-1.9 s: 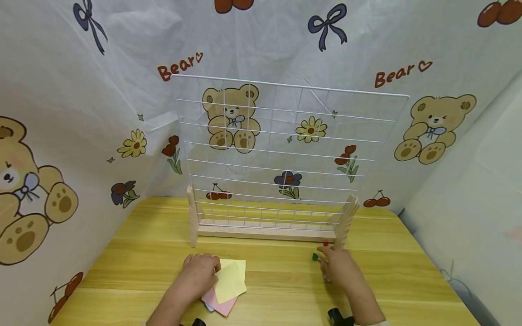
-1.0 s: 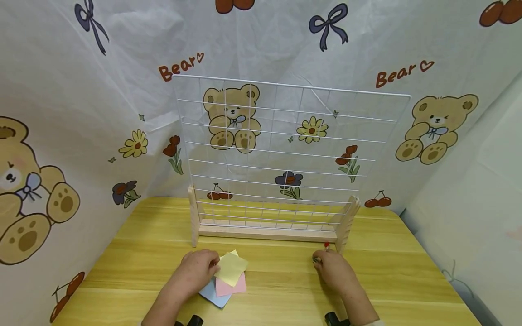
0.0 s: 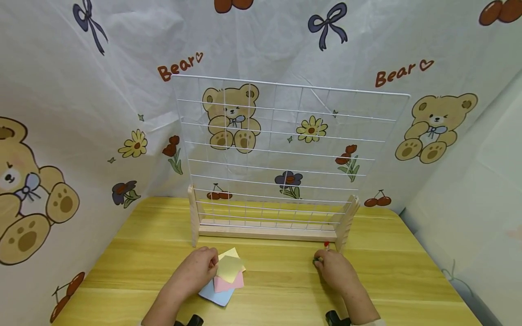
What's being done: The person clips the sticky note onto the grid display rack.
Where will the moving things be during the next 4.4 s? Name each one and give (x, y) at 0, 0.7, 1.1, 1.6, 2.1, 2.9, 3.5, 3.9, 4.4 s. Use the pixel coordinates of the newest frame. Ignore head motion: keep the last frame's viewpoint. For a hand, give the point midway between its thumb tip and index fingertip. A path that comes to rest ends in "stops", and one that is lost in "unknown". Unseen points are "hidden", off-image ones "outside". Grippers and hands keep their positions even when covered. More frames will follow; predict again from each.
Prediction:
yellow sticky note: (229, 268) (228, 263) (229, 260) (228, 252) (226, 240) (221, 224) (226, 212) (232, 205) (233, 198)
pink sticky note: (229, 282) (228, 279) (226, 278) (224, 274) (225, 270) stops
yellow sticky note: (231, 253) (219, 252) (220, 251) (218, 253) stops
green heart clothespin: (316, 260) (316, 263) (318, 260) (320, 257) (322, 254) stops
left hand: (219, 270) (218, 269) (218, 264) (217, 256) (215, 244) (211, 229) (215, 218) (223, 212) (223, 206)
right hand: (319, 264) (319, 266) (319, 265) (323, 257) (326, 255) stops

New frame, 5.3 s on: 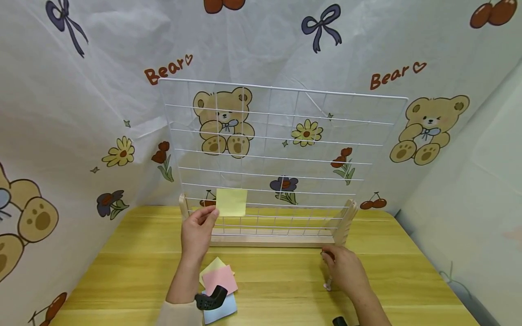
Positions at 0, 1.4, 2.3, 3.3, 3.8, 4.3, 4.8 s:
green heart clothespin: (322, 252) (310, 237) (290, 218) (269, 205) (259, 201) (250, 195) (242, 193)
right hand: (325, 256) (317, 238) (298, 219) (275, 205) (266, 201) (254, 195) (246, 192)

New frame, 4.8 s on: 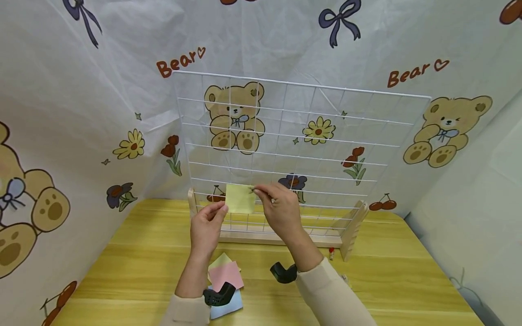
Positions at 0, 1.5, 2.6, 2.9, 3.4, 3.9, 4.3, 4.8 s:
green heart clothespin: (252, 190) (244, 184) stops
right hand: (257, 190) (247, 183) (250, 184) (251, 191) (256, 208) (261, 227) (263, 236) (283, 244)

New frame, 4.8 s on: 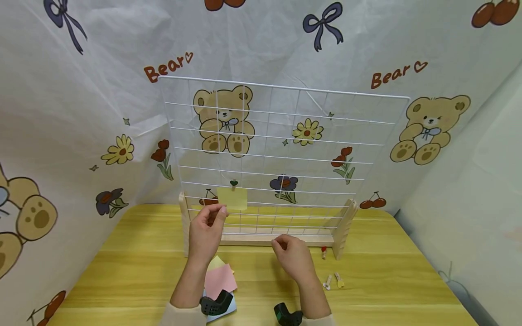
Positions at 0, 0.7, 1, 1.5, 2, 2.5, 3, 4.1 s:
left hand: (228, 210) (238, 215) (242, 220) (241, 227) (243, 235) (231, 247) (222, 271) (219, 279)
right hand: (275, 244) (324, 249) (333, 253) (341, 263) (335, 258) (329, 251) (326, 254) (318, 255)

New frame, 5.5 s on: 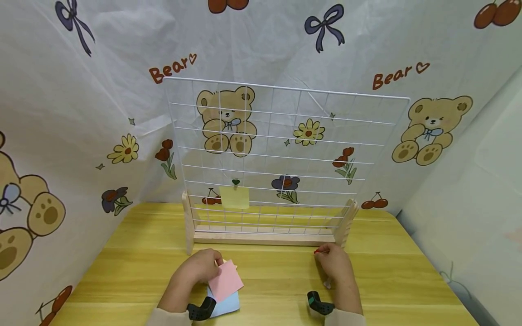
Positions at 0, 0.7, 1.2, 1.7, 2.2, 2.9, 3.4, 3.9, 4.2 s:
pink sticky note: (225, 282) (228, 276) (229, 270) (236, 256) (243, 249) (247, 238) (253, 233) (257, 233) (259, 231)
blue sticky note: (226, 304) (228, 305) (228, 302) (236, 292) stops
yellow sticky note: (227, 262) (206, 288) (209, 286) (214, 276) stops
left hand: (222, 271) (223, 268) (224, 261) (228, 253) (235, 246) (238, 239) (243, 233) (248, 233) (250, 233)
right hand: (322, 256) (324, 254) (325, 253) (325, 250) (323, 246) stops

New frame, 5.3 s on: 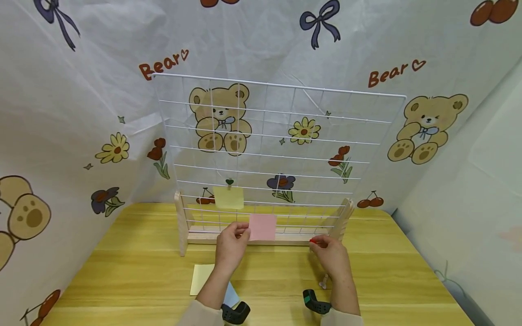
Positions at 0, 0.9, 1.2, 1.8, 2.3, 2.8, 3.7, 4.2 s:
red heart clothespin: (313, 242) (305, 237) (298, 235) (285, 225) (281, 217) (274, 217) (266, 214) (266, 214)
right hand: (315, 245) (308, 240) (303, 234) (289, 225) (286, 220) (278, 219) (270, 215) (269, 215)

